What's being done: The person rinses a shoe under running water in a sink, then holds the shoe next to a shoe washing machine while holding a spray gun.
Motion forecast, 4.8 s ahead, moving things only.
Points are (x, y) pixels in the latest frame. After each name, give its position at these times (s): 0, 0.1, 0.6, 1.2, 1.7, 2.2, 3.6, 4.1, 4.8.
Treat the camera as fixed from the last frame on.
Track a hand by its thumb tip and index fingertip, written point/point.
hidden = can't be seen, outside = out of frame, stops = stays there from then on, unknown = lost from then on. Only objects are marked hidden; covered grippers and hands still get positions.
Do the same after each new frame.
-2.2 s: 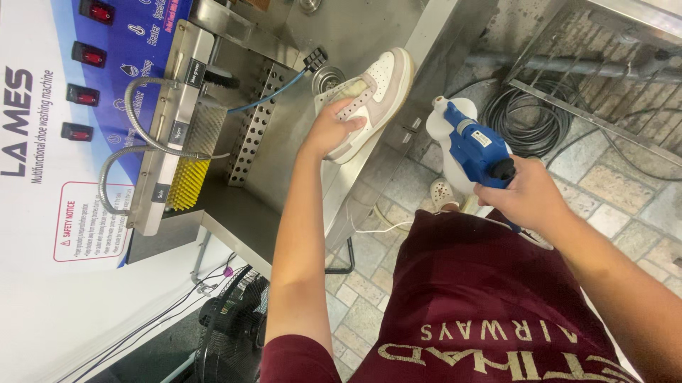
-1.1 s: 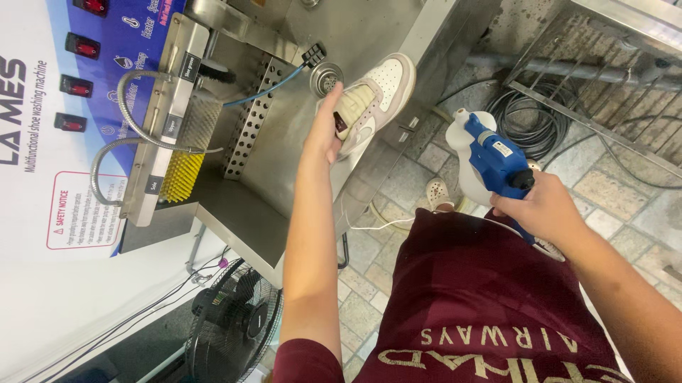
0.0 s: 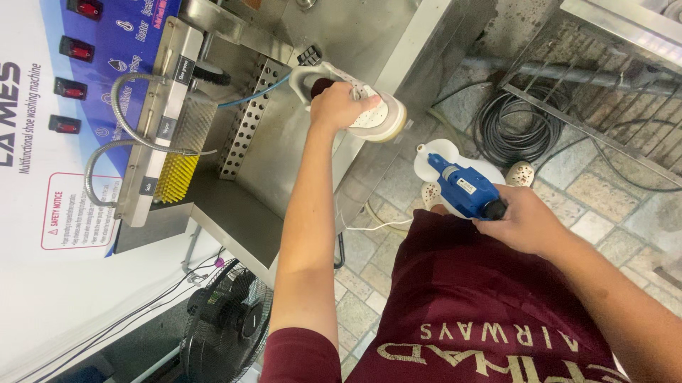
left hand: (378, 102)/(356, 104) (379, 101)/(356, 103) (377, 101)/(357, 103) (375, 100)/(358, 99) (373, 99)/(357, 98) (371, 101)/(354, 98) (371, 100)/(353, 98) (371, 103)/(352, 99) (362, 132)/(359, 115)

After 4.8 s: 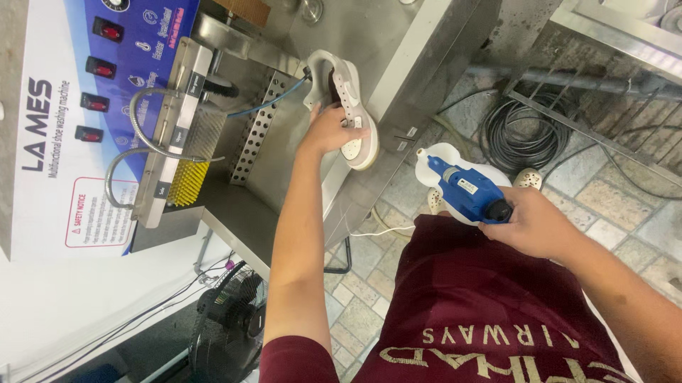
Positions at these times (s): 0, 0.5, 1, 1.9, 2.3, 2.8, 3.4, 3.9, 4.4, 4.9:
white and mauve sneaker: (343, 109) (340, 115) (341, 114) (342, 114) (343, 114) (342, 115) (370, 115) (364, 107) stops
blue spray gun with white tank: (464, 189) (451, 209) (443, 215) (440, 213) (437, 214) (435, 213) (460, 198) (457, 188) (445, 190) (444, 190)
left hand: (363, 138)/(361, 122) (354, 138)/(352, 127) (357, 134)/(354, 125) (360, 129)/(354, 120) (360, 128)/(356, 118) (360, 128)/(355, 118) (356, 161)/(362, 140) (356, 127)/(352, 107) stops
right hand: (482, 228)/(481, 209) (476, 243)/(469, 222) (468, 251)/(457, 227) (463, 250)/(460, 228) (461, 251)/(457, 228) (460, 251)/(455, 227) (479, 236)/(473, 214) (473, 230)/(472, 212) (465, 231)/(464, 214) (463, 232)/(463, 217)

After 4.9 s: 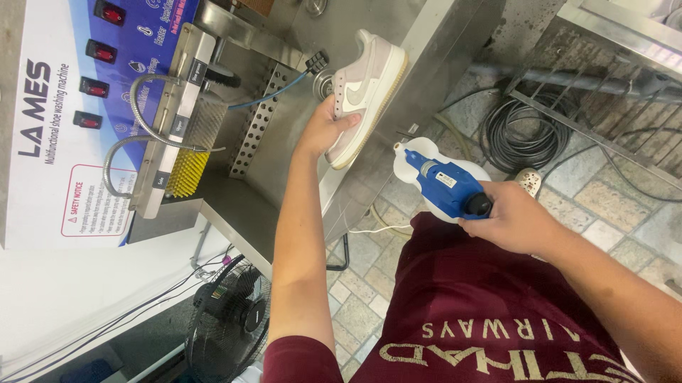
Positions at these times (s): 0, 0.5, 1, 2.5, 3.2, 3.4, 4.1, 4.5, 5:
blue spray gun with white tank: (444, 183) (439, 187) (436, 189) (434, 180) (433, 181) (439, 175) (441, 172) (439, 173) (462, 152)
right hand: (463, 225)/(462, 210) (457, 229)/(458, 216) (455, 229)/(455, 208) (454, 222)/(458, 208) (452, 224)/(453, 210) (454, 216)/(459, 202) (453, 215)/(457, 201) (454, 217)/(457, 204) (467, 198)/(475, 185)

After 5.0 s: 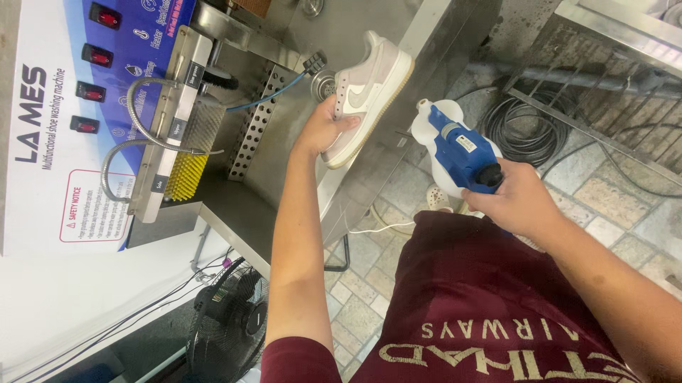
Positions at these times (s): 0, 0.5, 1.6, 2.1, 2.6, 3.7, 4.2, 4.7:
white and mauve sneaker: (368, 97) (367, 97) (364, 80) (366, 79) (361, 87) stops
blue spray gun with white tank: (460, 150) (470, 144) (464, 179) (460, 179) (459, 181) (450, 182) stops
left hand: (357, 121)/(355, 100) (360, 121)/(356, 101) (357, 106)/(354, 83) (357, 105)/(355, 85) (354, 110)/(352, 92) stops
right hand: (466, 196)/(474, 183) (472, 190)/(476, 175) (477, 227)/(481, 207) (472, 227)/(474, 207) (472, 228)/(475, 212) (465, 228)/(466, 209) stops

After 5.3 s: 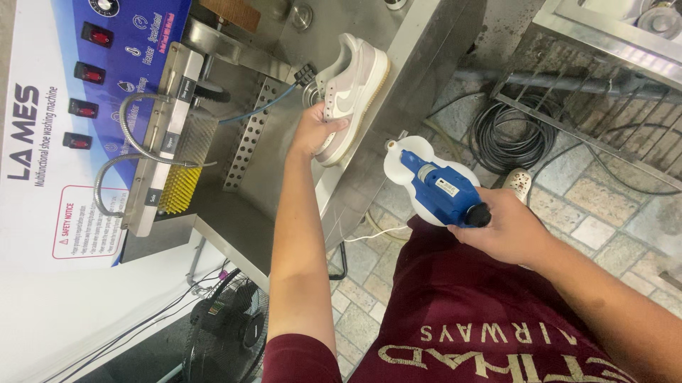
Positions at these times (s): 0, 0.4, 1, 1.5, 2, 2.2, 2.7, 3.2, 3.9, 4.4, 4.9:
white and mauve sneaker: (353, 96) (349, 104) (351, 103) (351, 103) (350, 104) (351, 104) (352, 106) (353, 107) (352, 103) (351, 111) (358, 111)
blue spray gun with white tank: (439, 187) (450, 184) (455, 172) (453, 171) (455, 168) (457, 164) (464, 158) (464, 156) (479, 160) (485, 168) (475, 166)
left hand: (346, 122)/(345, 106) (340, 129)/(338, 109) (341, 131)/(341, 116) (341, 132)/(342, 116) (341, 133)/(342, 119) (342, 133)/(342, 120) (342, 137)/(344, 123) (344, 139)/(345, 125) (369, 129)/(359, 121) (339, 112)/(331, 101) (354, 129)/(328, 98)
right hand: (453, 231)/(454, 213) (464, 229)/(465, 211) (463, 219)/(463, 197) (459, 218)/(460, 199) (462, 214)/(463, 196) (463, 213)/(463, 196) (466, 207)/(469, 191) (467, 204)/(469, 190) (482, 207)/(488, 197) (488, 216)/(491, 201) (479, 212)/(484, 193)

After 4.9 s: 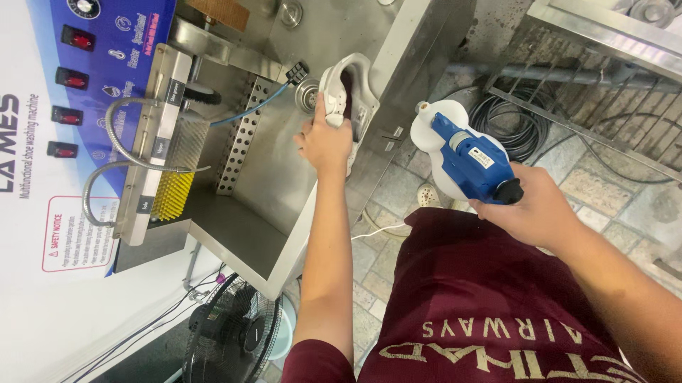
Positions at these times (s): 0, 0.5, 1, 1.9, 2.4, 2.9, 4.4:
white and mauve sneaker: (350, 106) (347, 105) (347, 106) (348, 107) (349, 107) (351, 147) (346, 122)
blue spray gun with white tank: (469, 160) (460, 158) (459, 154) (457, 151) (458, 151) (488, 138) (481, 164)
left hand: (346, 125)/(318, 95) (351, 126)/(319, 95) (350, 127)/(319, 95) (350, 128)/(320, 97) (351, 129)/(322, 98) (343, 161)/(323, 123) (338, 140)/(318, 108)
right hand: (474, 207)/(479, 187) (466, 204)/(469, 188) (464, 201)/(467, 186) (462, 198)/(466, 183) (463, 196)/(466, 182) (476, 187)/(478, 171) (493, 211)/(488, 197)

